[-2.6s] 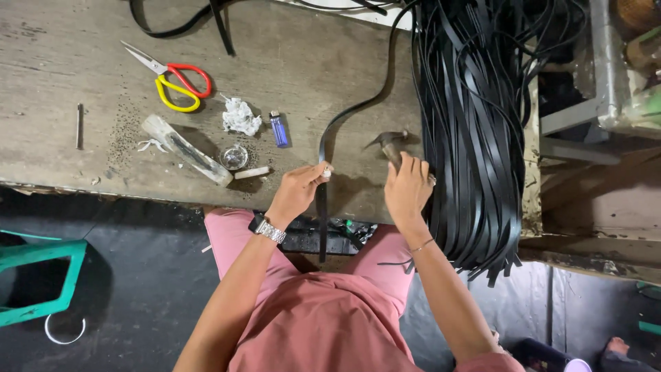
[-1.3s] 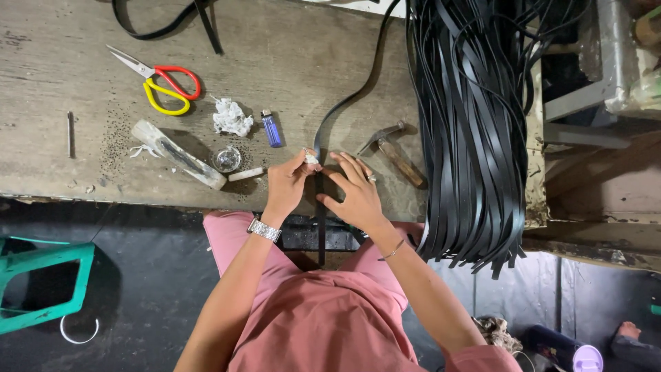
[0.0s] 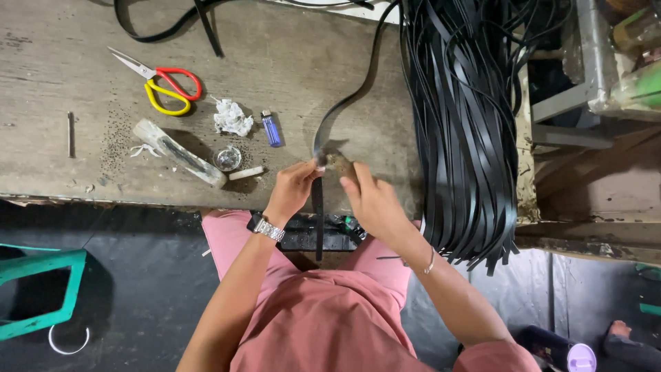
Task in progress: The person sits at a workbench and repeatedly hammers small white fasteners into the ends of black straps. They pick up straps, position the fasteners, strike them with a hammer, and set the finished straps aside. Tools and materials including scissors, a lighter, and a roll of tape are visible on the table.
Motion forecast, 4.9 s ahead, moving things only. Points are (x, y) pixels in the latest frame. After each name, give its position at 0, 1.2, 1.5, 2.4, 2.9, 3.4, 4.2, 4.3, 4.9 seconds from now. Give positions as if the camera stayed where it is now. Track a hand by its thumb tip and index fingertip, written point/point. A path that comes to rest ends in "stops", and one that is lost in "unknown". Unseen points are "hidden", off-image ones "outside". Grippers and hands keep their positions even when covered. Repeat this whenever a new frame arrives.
hammer with wooden handle: (344, 168) (388, 153) (388, 153) (388, 153) (388, 153) (388, 151) (370, 166) (348, 165) (395, 146)
right hand: (343, 184)/(355, 165) (318, 187)/(321, 165) (316, 191)/(322, 166) (316, 192)/(321, 167) (317, 192)/(323, 169) (384, 167)/(402, 154) (363, 190)/(375, 183) (349, 183)/(363, 186) (337, 171)/(337, 152)

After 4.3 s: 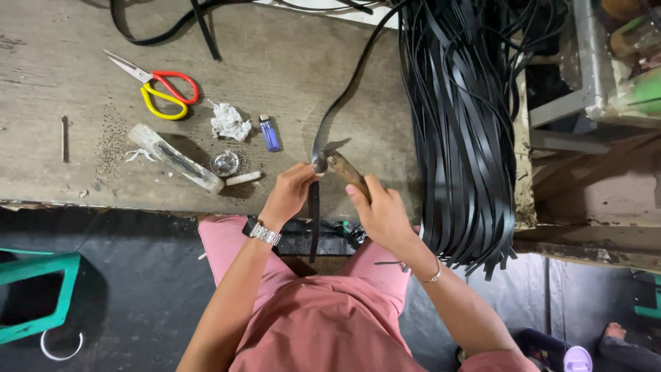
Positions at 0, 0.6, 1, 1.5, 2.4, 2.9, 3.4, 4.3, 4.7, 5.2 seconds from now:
hammer with wooden handle: (345, 172) (392, 151) (392, 151) (392, 151) (390, 149) (343, 165) (366, 157) (385, 156) stops
metal punch with white wrapping: (317, 174) (317, 170) (307, 163) (307, 163) (315, 171) (317, 171) (317, 169) (301, 160) (306, 162) (311, 165)
left hand: (311, 176)/(325, 169) (311, 173)/(319, 158) (308, 166)/(305, 155) (301, 167)/(305, 155) (313, 174)/(319, 159) (312, 175)/(321, 160) (313, 175)/(320, 158) (295, 164)/(294, 150) (303, 167)/(302, 151) (308, 170)/(311, 156)
right hand: (347, 190)/(360, 192) (334, 176)/(334, 157) (310, 191)/(317, 165) (311, 202)/(317, 171) (389, 163)/(404, 157) (345, 186)/(359, 194) (367, 176)/(378, 181) (314, 194)/(316, 169) (313, 196)/(318, 172) (314, 196)/(321, 176)

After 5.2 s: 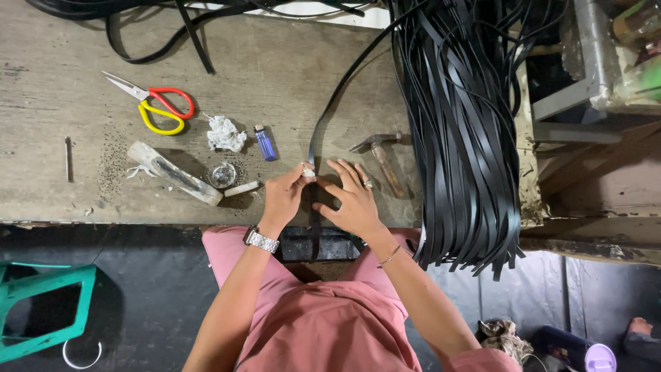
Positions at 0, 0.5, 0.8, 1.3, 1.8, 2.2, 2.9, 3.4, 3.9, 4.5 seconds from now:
hammer with wooden handle: (383, 161) (384, 152) (338, 175) (364, 166) (380, 164) (380, 164) (380, 164) (381, 157) (340, 176) (371, 162)
right hand: (313, 204)/(319, 183) (382, 166)/(391, 166) (346, 195)/(355, 194) (364, 184)/(374, 175) (324, 191)/(326, 181) (313, 204)/(315, 181) (310, 206)/(315, 181) (384, 169)/(392, 169) (345, 194)/(358, 197) (374, 176)/(386, 165)

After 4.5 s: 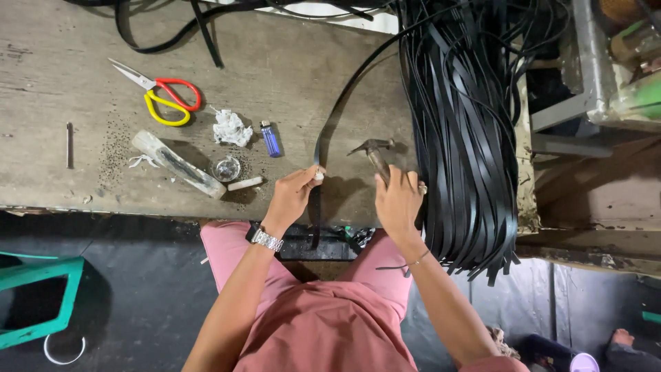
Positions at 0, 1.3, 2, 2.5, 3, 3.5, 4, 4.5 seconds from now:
metal punch with white wrapping: (318, 177) (298, 166) (295, 173) stops
long black strap: (339, 101) (357, 96) (356, 123) (356, 128) (357, 123) (373, 111) (352, 129) outside
left hand: (314, 181)/(321, 166) (300, 172)/(294, 161) (332, 211)/(349, 210) (334, 215)/(353, 208) (334, 213)/(353, 205) (339, 190)/(343, 159) (303, 122)/(320, 112) outside
right hand: (377, 178)/(390, 167) (350, 175)/(344, 170) (347, 163)/(345, 159) (352, 157)/(349, 155) (353, 145)/(351, 144) (351, 190)/(349, 182) (454, 160)/(451, 155) (436, 62)/(426, 47)

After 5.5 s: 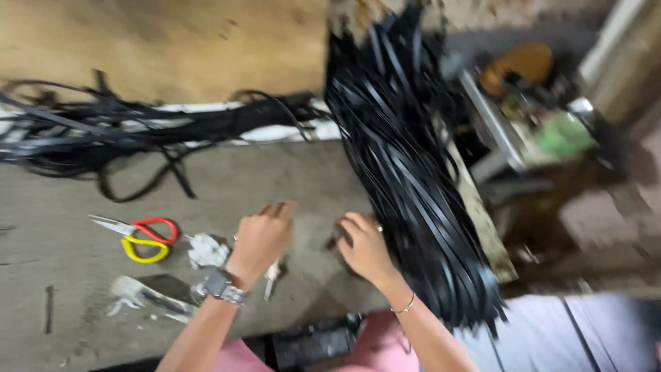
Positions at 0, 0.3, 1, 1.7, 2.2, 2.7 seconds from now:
long black strap: hidden hidden (441, 268) (370, 248) (359, 236) (312, 211)
left hand: (288, 220)/(290, 209) (374, 313)/(372, 305) (376, 321)/(367, 315) (347, 310)/(347, 308) (322, 317)/(323, 313) (302, 333)/(310, 345)
right hand: (340, 236)/(337, 222) (427, 272)/(435, 258) (438, 283)/(443, 278) (365, 268)/(350, 262) (349, 248)/(347, 254) (308, 221)/(297, 220)

